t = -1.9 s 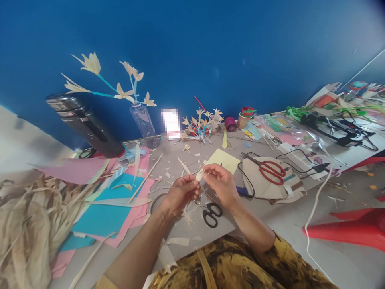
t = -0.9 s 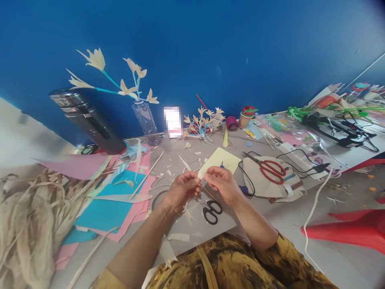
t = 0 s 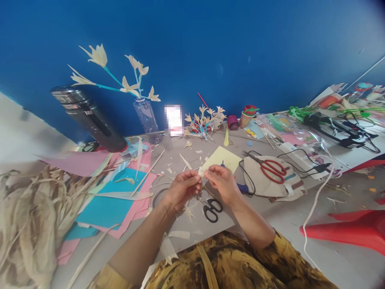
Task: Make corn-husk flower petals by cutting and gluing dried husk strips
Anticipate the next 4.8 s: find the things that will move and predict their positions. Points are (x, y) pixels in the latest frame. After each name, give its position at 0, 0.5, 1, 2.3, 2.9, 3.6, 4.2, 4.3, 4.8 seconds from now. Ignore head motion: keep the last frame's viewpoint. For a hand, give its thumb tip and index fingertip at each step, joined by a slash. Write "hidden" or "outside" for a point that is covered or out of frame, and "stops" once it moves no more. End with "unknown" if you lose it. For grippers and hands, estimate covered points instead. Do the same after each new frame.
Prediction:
small corn-husk flower: (202, 172) (202, 174) (197, 169) (197, 169) (200, 171) (198, 170) (199, 171) (199, 172) (194, 169)
right hand: (204, 172)/(207, 178) (208, 176)/(206, 176) (204, 177)/(204, 178) (200, 176)/(201, 178) (202, 173)/(203, 177) (201, 177)/(202, 178) (201, 173)/(203, 177) (201, 173)/(204, 178) (197, 171)/(197, 176)

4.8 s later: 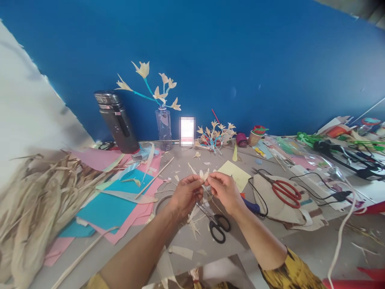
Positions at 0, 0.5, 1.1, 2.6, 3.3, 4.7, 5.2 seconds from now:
black-handled scissors: (215, 223) (215, 223) (215, 223) (215, 223) (215, 223) (239, 213) (230, 211)
left hand: (207, 181)/(203, 182) (208, 180)/(202, 185) (205, 178)/(202, 183) (204, 178)/(201, 183) (199, 175)/(194, 178) (199, 176)/(194, 177) (200, 182)/(195, 180)
right hand: (207, 178)/(206, 184) (205, 182)/(205, 181) (203, 178)/(206, 182) (204, 176)/(206, 182) (205, 192)/(206, 198) (244, 226)/(235, 229) (230, 219)/(231, 226)

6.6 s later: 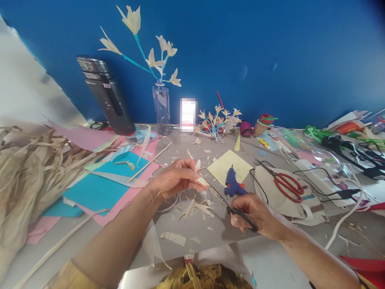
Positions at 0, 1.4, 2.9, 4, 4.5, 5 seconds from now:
small corn-husk flower: (200, 174) (195, 157) (202, 162) (206, 163) (205, 163) (209, 163)
black-handled scissors: (232, 209) (222, 200) (220, 207) stops
left hand: (201, 178)/(194, 176) (198, 161)/(191, 162) (204, 166)/(197, 167) (210, 170)/(205, 173) stops
right hand: (228, 222)/(242, 226) (215, 209)/(231, 215) (208, 163)/(210, 170) (210, 166)/(211, 170) (207, 166)/(210, 173) (209, 166)/(212, 175)

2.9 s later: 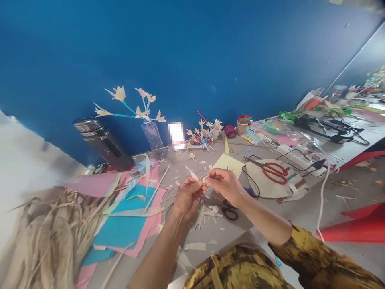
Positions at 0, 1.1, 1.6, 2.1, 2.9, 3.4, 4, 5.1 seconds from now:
small corn-husk flower: (200, 179) (204, 178) (203, 178) (206, 177) (203, 181) (209, 184) (208, 182) (198, 178)
blue hot glue gun: (248, 191) (248, 191) (248, 191) (248, 191) (248, 191) (248, 191) (233, 183) (228, 179)
left hand: (203, 182)/(198, 183) (208, 184)/(205, 187) (208, 184)/(204, 186) (208, 185)/(205, 186) (205, 186)/(203, 190) (208, 190)/(207, 192) (212, 188)/(207, 191) (201, 183)/(197, 187)
right hand: (205, 180)/(208, 183) (207, 180)/(209, 182) (206, 181)/(209, 185) (207, 180)/(212, 186) (217, 183)/(216, 187) (214, 186)/(213, 189) (236, 187)/(235, 185) (227, 182)/(222, 183)

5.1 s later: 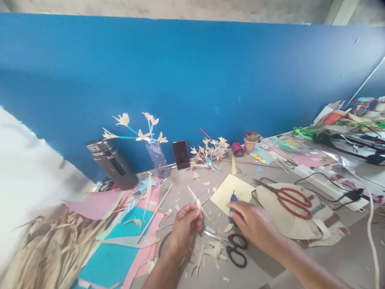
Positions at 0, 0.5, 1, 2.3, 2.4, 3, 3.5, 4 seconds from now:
small corn-husk flower: (199, 205) (193, 202) (192, 201) (196, 203) (196, 201) (199, 201) (219, 196) (212, 194)
blue hot glue gun: (234, 208) (234, 216) (234, 216) (237, 215) (237, 214) (244, 208) (244, 210) hidden
left hand: (202, 211)/(197, 216) (194, 207)/(192, 214) (193, 204)/(191, 211) (198, 206)/(196, 213) (199, 206)/(196, 213) (204, 206)/(201, 211) (223, 202)/(217, 205) (216, 199)/(214, 205)
right hand: (233, 211)/(227, 211) (193, 167)/(188, 163) (188, 163)/(184, 159) (247, 223)/(246, 215) (246, 225)/(246, 215) (251, 217)/(252, 211) (252, 218)/(253, 213) unknown

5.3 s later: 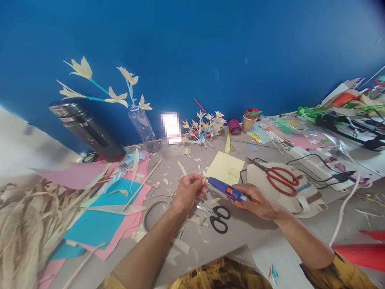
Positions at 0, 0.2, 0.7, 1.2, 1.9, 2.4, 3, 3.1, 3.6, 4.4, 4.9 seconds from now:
blue hot glue gun: (229, 191) (230, 192) (232, 194) (235, 193) (253, 203) stops
single corn-husk petal: hidden hidden hidden hidden hidden hidden (204, 188) (209, 185) (212, 179) (208, 176) (209, 180)
right hand: (235, 202)/(229, 201) (236, 201)/(230, 202) (235, 204)/(232, 200) (241, 196)/(239, 186) (223, 191)/(220, 193) (220, 193)/(217, 195) (207, 190)/(207, 193) (210, 183)/(210, 186) (212, 178)/(215, 178) (207, 178)/(211, 183) (209, 177)/(212, 183)

